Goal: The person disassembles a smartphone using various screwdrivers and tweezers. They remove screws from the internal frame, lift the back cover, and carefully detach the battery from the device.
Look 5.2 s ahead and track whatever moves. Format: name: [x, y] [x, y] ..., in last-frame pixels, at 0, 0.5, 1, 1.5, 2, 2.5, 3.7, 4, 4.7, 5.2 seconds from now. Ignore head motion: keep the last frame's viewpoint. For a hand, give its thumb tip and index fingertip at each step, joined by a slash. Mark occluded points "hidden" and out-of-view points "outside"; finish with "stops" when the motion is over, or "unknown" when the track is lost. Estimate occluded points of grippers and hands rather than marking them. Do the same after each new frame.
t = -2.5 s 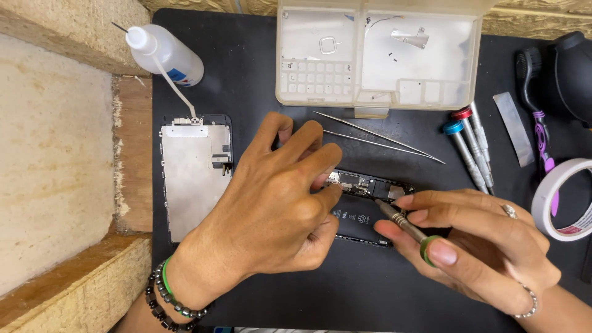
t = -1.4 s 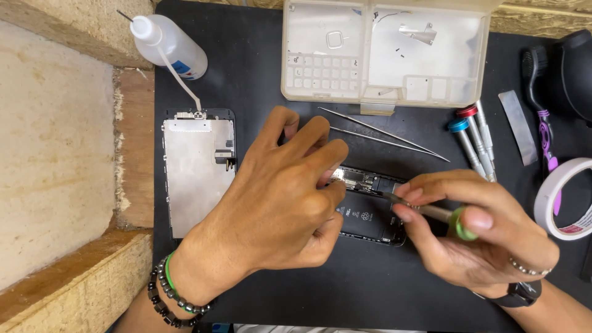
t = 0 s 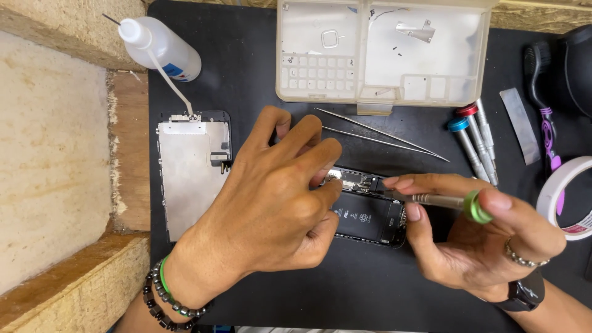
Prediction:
green-capped screwdriver: [440, 201] [443, 195] [515, 146] [498, 6] outside outside [537, 16] [510, 142] [505, 116] [505, 116]
red-capped screwdriver: [482, 148] [482, 148] [482, 148] [482, 148] [482, 148] [482, 148] [482, 148] [482, 148] [482, 148] [520, 140]
left hand: [318, 197]/[304, 203] [317, 198]/[305, 201] [309, 176]/[324, 169] [315, 159]/[323, 79] [340, 153]/[345, 62] [337, 136]/[343, 63] [314, 140]/[334, 92] [320, 154]/[341, 134] [323, 153]/[344, 142] [320, 158]/[343, 143]
right hand: [405, 202]/[485, 185] [400, 196]/[505, 184] [470, 151]/[484, 154] [457, 25]/outside [410, 4]/outside [397, 10]/outside [474, 34]/[558, 11] [506, 165]/[558, 80] [496, 147]/[503, 116] [497, 139]/[518, 89]

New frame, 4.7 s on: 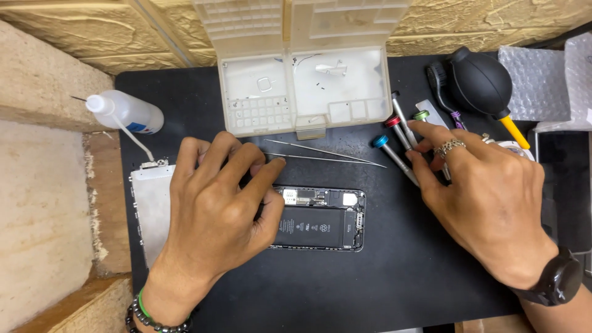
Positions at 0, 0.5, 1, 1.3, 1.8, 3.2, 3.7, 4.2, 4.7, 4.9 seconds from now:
green-capped screwdriver: [425, 120] [425, 120] [425, 120] [425, 120] [425, 120] [345, 164] [336, 169] [330, 173] stops
red-capped screwdriver: [403, 139] [411, 143] [404, 156] [353, 162] [415, 129] hidden [369, 135] stops
left hand: [262, 175]/[279, 164] [260, 180]/[278, 164] [281, 205]/[282, 199] [283, 208]/[273, 206] [277, 202]/[262, 210] [266, 207]/[251, 213] [264, 206]/[250, 215] stops
right hand: [417, 150]/[415, 125] [413, 143]/[416, 103] [407, 156]/[439, 109] [354, 157]/[393, 127] [414, 124]/[418, 84] [340, 160]/[369, 125] [334, 161]/[370, 147] [326, 171]/[353, 147] [325, 183]/[346, 159] [326, 180]/[349, 160]

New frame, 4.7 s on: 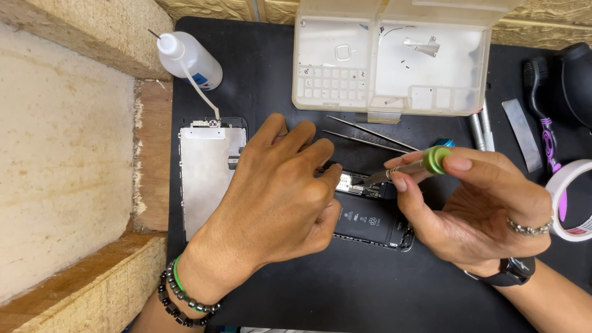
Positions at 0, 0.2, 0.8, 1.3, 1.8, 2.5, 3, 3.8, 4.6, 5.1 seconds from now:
green-capped screwdriver: [405, 170] [405, 169] [397, 192] [393, 204] [400, 194] [400, 188] [430, 168] [465, 14] [452, 12] [451, 22]
opened smartphone body with battery: [359, 211] [359, 211] [357, 211] [352, 214] [357, 213] [356, 213] [357, 213] [370, 217] stops
left hand: [318, 190]/[303, 198] [319, 190]/[302, 199] [319, 190]/[302, 199] [317, 188]/[301, 202] [315, 188]/[298, 203] [315, 190]/[298, 203] [317, 191]/[300, 201] [319, 162]/[332, 135] [348, 150]/[357, 72] [350, 144]/[356, 70]
right hand: [397, 177]/[446, 154] [399, 174]/[448, 156] [377, 201]/[426, 193] [360, 213]/[427, 217] [377, 198]/[427, 195] [375, 193]/[437, 184] [398, 170]/[501, 156] [431, 30]/outside [406, 29]/outside [404, 32]/outside

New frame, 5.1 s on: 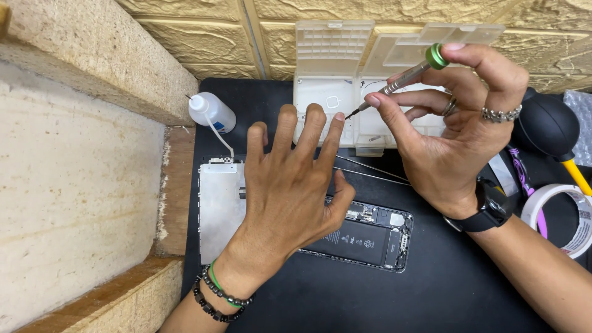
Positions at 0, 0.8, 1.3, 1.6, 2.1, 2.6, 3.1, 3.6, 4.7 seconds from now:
green-capped screwdriver: [400, 83] [415, 78] [494, 132] [467, 140] stops
red-capped screwdriver: [459, 169] [459, 169] [459, 169] [459, 169] [459, 169] [457, 163] [479, 182] [444, 194] [443, 191]
left hand: [338, 173]/[338, 116] [339, 173]/[337, 121] [326, 176]/[335, 134] [313, 174]/[334, 147] [304, 173]/[329, 151] [322, 217]/[319, 220] [340, 210]/[333, 217] [351, 201]/[323, 220] [338, 204]/[331, 227]
right hand: [372, 88]/[442, 53] [386, 76]/[476, 47] [478, 141]/[499, 78] [478, 152]/[472, 109] [457, 174]/[461, 136] [458, 166]/[464, 134] [484, 176]/[519, 134] [453, 186]/[504, 173] [453, 183]/[495, 164]

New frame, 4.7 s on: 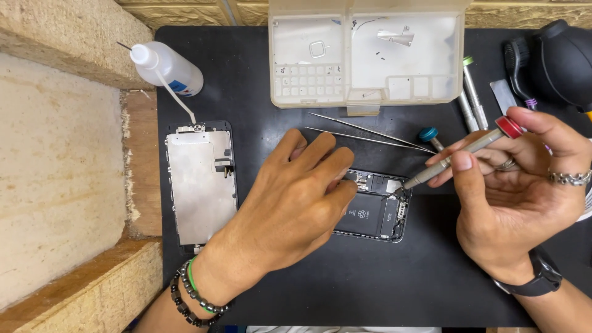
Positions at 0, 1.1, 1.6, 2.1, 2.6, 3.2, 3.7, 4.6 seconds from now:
red-capped screwdriver: [455, 157] [448, 159] [444, 160] [445, 162] [445, 161] [452, 159] [449, 166] [438, 154]
opened smartphone body with battery: [359, 206] [365, 207] [366, 208] [366, 209] [365, 209] [370, 211] [365, 210] [339, 205]
left hand: [327, 175]/[320, 203] [305, 184]/[332, 199] [315, 179]/[337, 196] [296, 194]/[336, 194] [297, 194]/[339, 191] [322, 182]/[344, 197] [302, 190]/[343, 185] [295, 170]/[296, 190]
right hand: [462, 144]/[516, 119] [450, 145]/[503, 122] [447, 146]/[497, 122] [446, 147]/[495, 123] [447, 146]/[495, 120] [455, 142]/[510, 114] [453, 153]/[488, 118] [448, 143]/[484, 121]

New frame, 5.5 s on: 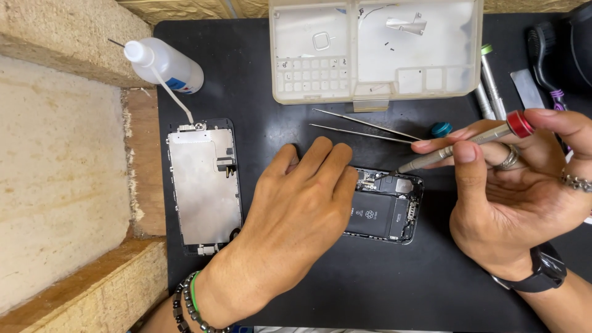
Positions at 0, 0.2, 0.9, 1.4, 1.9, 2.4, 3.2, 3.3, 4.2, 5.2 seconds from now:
red-capped screwdriver: [458, 149] [456, 148] [454, 146] [456, 156] [468, 182] [468, 163] [470, 176] [468, 176] [437, 224] [424, 210]
opened smartphone body with battery: [365, 206] [366, 206] [331, 209] [333, 206] [339, 201] [339, 200] [360, 204] [360, 204] [366, 207] [370, 205]
left hand: [312, 183]/[331, 198] [306, 189]/[331, 198] [283, 140]/[292, 154] [255, 200]/[270, 207] [275, 194]/[272, 212] [297, 204]/[283, 202] [339, 240]/[350, 165] [339, 239]/[352, 165] [344, 243]/[352, 176] [349, 236]/[368, 170]
right hand: [466, 134]/[532, 117] [464, 135]/[529, 115] [464, 133]/[518, 109] [465, 149]/[515, 119] [465, 168]/[530, 165] [462, 139]/[512, 134] [491, 161]/[548, 167] [492, 161]/[547, 166] [391, 234]/[415, 199] [388, 225]/[420, 189]

